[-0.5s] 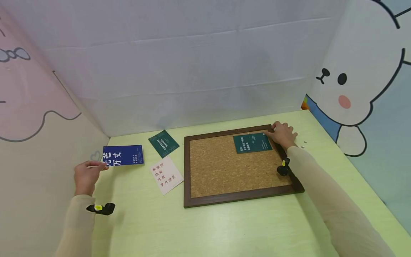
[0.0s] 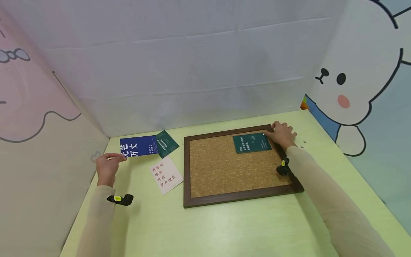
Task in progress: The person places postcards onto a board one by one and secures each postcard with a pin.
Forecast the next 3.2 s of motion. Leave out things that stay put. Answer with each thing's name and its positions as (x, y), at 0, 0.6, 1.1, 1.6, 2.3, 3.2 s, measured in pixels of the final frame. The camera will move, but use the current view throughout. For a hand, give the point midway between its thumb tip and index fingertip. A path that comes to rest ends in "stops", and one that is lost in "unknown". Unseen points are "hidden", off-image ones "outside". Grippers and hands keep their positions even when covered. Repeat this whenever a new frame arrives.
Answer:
blue postcard with white text: (139, 146) (173, 138) (190, 139) (203, 144) (209, 149) hidden
left hand: (122, 155) (156, 147) (175, 147) (187, 150) (193, 156) unknown

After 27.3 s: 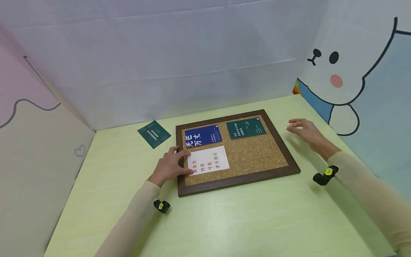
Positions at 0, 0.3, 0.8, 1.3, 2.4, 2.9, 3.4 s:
small metal pin: (285, 128) (276, 129) (253, 131) (234, 138) (224, 147) stops
right hand: (286, 128) (276, 128) (254, 131) (235, 137) (223, 146) (224, 146) (224, 138)

